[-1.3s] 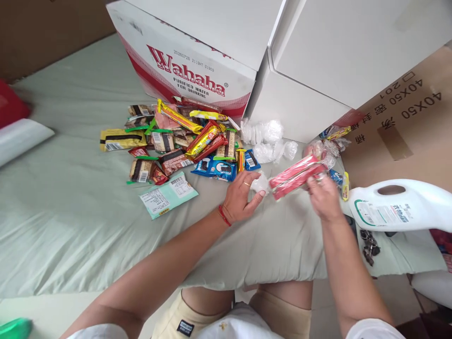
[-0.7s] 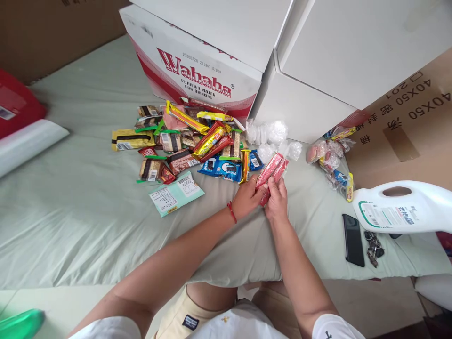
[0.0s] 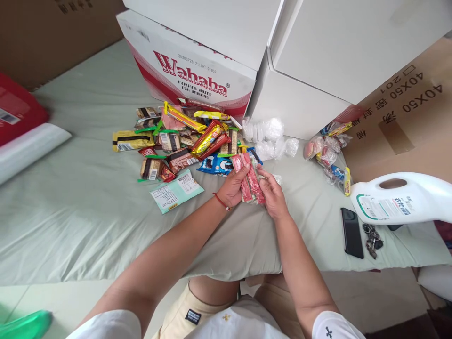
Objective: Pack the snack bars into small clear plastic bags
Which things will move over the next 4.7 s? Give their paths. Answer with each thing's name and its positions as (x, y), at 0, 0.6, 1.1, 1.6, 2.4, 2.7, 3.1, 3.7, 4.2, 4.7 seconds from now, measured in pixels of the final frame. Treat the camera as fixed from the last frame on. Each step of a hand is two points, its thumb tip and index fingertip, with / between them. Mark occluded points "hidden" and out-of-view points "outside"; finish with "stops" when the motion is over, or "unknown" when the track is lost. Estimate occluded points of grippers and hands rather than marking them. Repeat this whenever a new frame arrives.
red snack bars in clear plastic: (249, 178) (242, 171) (240, 167) (239, 165) (250, 170) (247, 169) (252, 168) (251, 169) (259, 172) (258, 175)
left hand: (252, 164)/(256, 165) (243, 155)/(251, 157) (252, 164)/(255, 158) (241, 154)/(248, 157) (259, 167)/(257, 167) (259, 168)/(256, 167) (263, 177)/(263, 172) (247, 164)/(249, 161) (252, 173)/(248, 154) (256, 176)/(251, 161)
right hand: (261, 180)/(257, 172) (257, 189)/(258, 174) (268, 179)/(267, 182) (259, 183)/(264, 185) (264, 180)/(266, 177) (261, 182)/(259, 174) (260, 182)/(265, 168) (262, 188)/(251, 173) (291, 179)/(289, 174) (280, 175)/(270, 170)

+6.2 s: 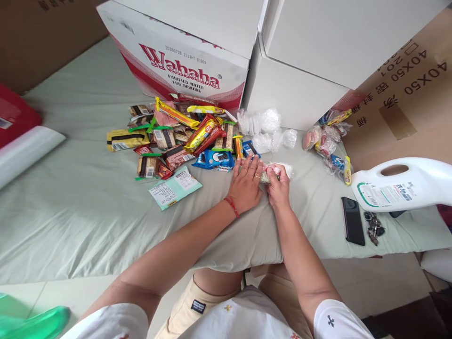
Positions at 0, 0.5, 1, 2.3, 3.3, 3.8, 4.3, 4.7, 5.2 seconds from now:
red snack bars in clear plastic: (265, 172) (266, 174) (273, 188) (338, 152) stops
small pink snack in clear plastic: (310, 138) (310, 138) (310, 138) (310, 138) (310, 138) (310, 138) (298, 132) (329, 133) (358, 152)
yellow and blue snack bars in clear plastic: (341, 168) (341, 168) (341, 168) (341, 168) (333, 146) (329, 137) stops
left hand: (262, 185)/(267, 162) (259, 178)/(269, 164) (265, 186)/(277, 171) (267, 190)/(272, 184) (264, 190)/(267, 192) (261, 180)/(264, 182) (262, 187)/(263, 190) stops

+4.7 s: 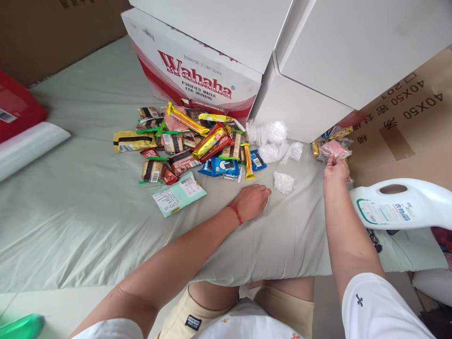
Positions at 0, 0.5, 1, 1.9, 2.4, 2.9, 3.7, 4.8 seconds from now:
clear plastic sheet: (295, 152) (295, 152) (305, 154) (273, 183) (273, 181) (276, 187) (278, 188) (274, 192)
small pink snack in clear plastic: (335, 151) (361, 170) stops
left hand: (266, 197)/(267, 200) (266, 196)/(268, 198) (262, 196)/(269, 197) (269, 186)/(264, 191) (269, 191)/(264, 181) (275, 192)/(268, 189) (275, 193)/(268, 190) (275, 190)/(268, 192)
right hand: (337, 158)/(341, 157) (350, 170)/(355, 167) (305, 160)/(313, 155) (268, 198)/(266, 198) (269, 193)/(267, 191) (271, 194)/(269, 194) (278, 191)/(277, 193) (273, 193)/(270, 192)

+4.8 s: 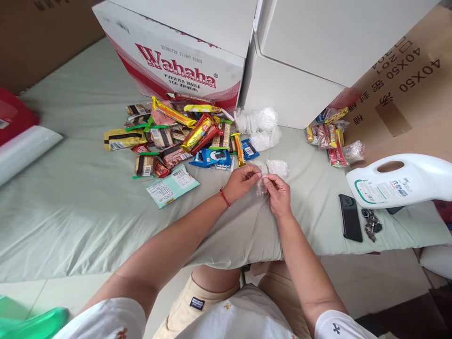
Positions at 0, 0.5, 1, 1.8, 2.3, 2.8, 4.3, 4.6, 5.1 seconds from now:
clear plastic sheet: (261, 176) (264, 172) (264, 181) (269, 175) (270, 174) (270, 167) (265, 169) (270, 171) (259, 213)
left hand: (265, 175)/(260, 178) (249, 159)/(245, 163) (248, 158)/(246, 163) (252, 160)/(244, 162) (281, 210)/(273, 181) (265, 177)/(259, 186) (262, 175)/(257, 173) (244, 163)/(239, 164) (221, 223)/(219, 217)
right hand: (264, 179)/(262, 179) (282, 173)/(281, 173) (287, 172)/(284, 175) (296, 171)/(292, 174) (284, 177)/(286, 167) (284, 176)/(289, 168) (272, 176)/(270, 177) (293, 181)/(293, 183) unknown

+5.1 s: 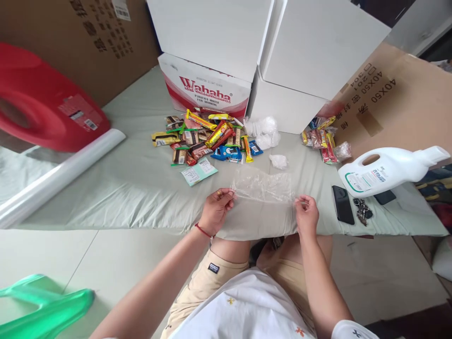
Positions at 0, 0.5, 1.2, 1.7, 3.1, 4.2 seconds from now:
clear plastic sheet: (263, 187) (268, 191) (260, 193) (249, 183) (247, 192) (245, 194)
left hand: (236, 192)/(233, 192) (249, 204)/(248, 204) (232, 191)/(231, 193) (230, 170)/(228, 175) (223, 185)/(215, 197) (226, 194)/(218, 206)

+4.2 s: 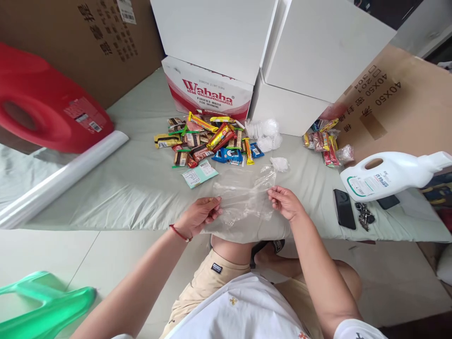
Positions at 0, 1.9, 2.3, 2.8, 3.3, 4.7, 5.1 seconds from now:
clear plastic sheet: (246, 198) (279, 208) (252, 199) (255, 189) (254, 185) (259, 195) (268, 196)
left hand: (227, 197)/(218, 209) (273, 220)/(272, 216) (234, 187)/(232, 194) (228, 173)/(225, 181) (231, 173)/(228, 182) (231, 169)/(229, 169) (252, 192)/(256, 193)
right hand: (267, 192)/(270, 193) (270, 197)/(270, 198) (273, 196)/(276, 197) (286, 191)/(290, 193) (273, 200)/(279, 183) (241, 218)/(238, 217) (235, 217)/(232, 215)

